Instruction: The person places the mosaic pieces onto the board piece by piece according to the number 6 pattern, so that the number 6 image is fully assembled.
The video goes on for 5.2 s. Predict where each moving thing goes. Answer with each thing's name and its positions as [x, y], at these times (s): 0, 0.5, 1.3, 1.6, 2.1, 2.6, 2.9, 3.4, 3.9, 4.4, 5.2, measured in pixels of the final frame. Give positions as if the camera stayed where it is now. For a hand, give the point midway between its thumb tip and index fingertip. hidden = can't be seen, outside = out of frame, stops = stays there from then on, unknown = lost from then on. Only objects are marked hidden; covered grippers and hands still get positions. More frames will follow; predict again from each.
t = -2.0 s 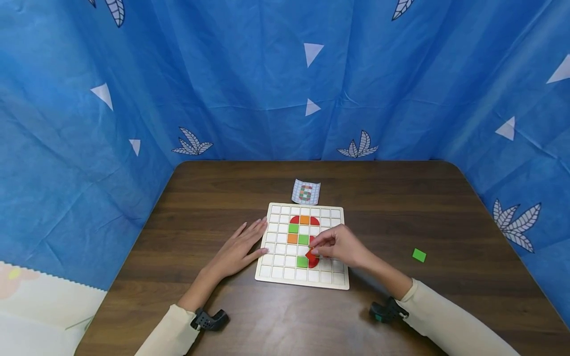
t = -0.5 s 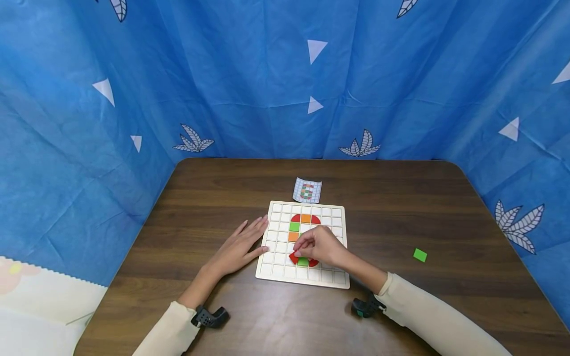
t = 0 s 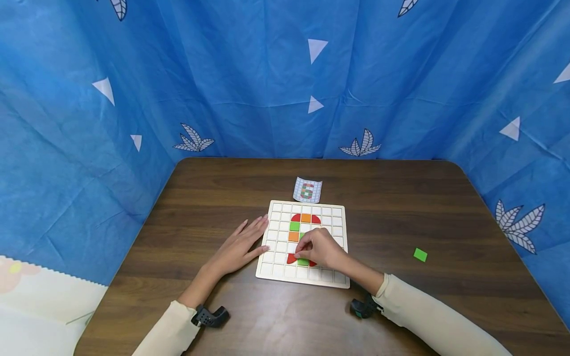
right hand: [294, 259] [294, 262] [305, 263] [304, 263] [304, 264] [299, 262] [293, 263] stops

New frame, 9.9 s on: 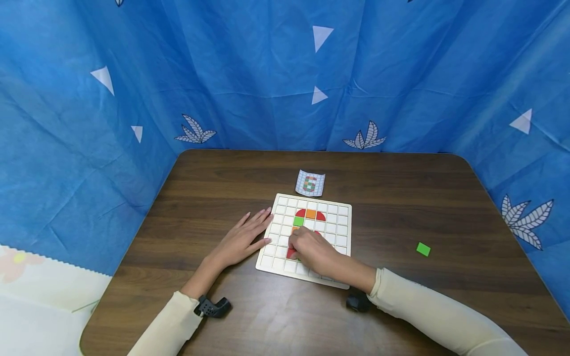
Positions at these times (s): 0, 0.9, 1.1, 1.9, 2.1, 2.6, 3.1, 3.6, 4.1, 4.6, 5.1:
right hand: [292, 259] [291, 259] [289, 258] [290, 257] [290, 258] [288, 260] [289, 253] [290, 253] [291, 256] [306, 236] [369, 221]

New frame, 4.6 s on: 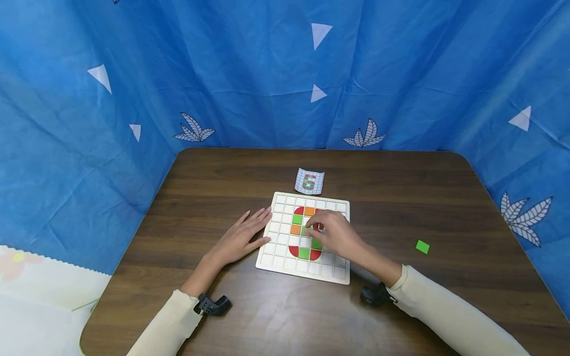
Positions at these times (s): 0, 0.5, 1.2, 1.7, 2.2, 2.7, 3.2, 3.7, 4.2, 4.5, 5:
green square mosaic piece: [422, 247] [422, 247] [422, 247] [423, 246] [418, 238] [375, 232] [324, 234] [301, 240] [296, 241] stops
right hand: [305, 234] [368, 219] [429, 238] [430, 251] [423, 245] [379, 236] [325, 240] [300, 246] [294, 248] stops

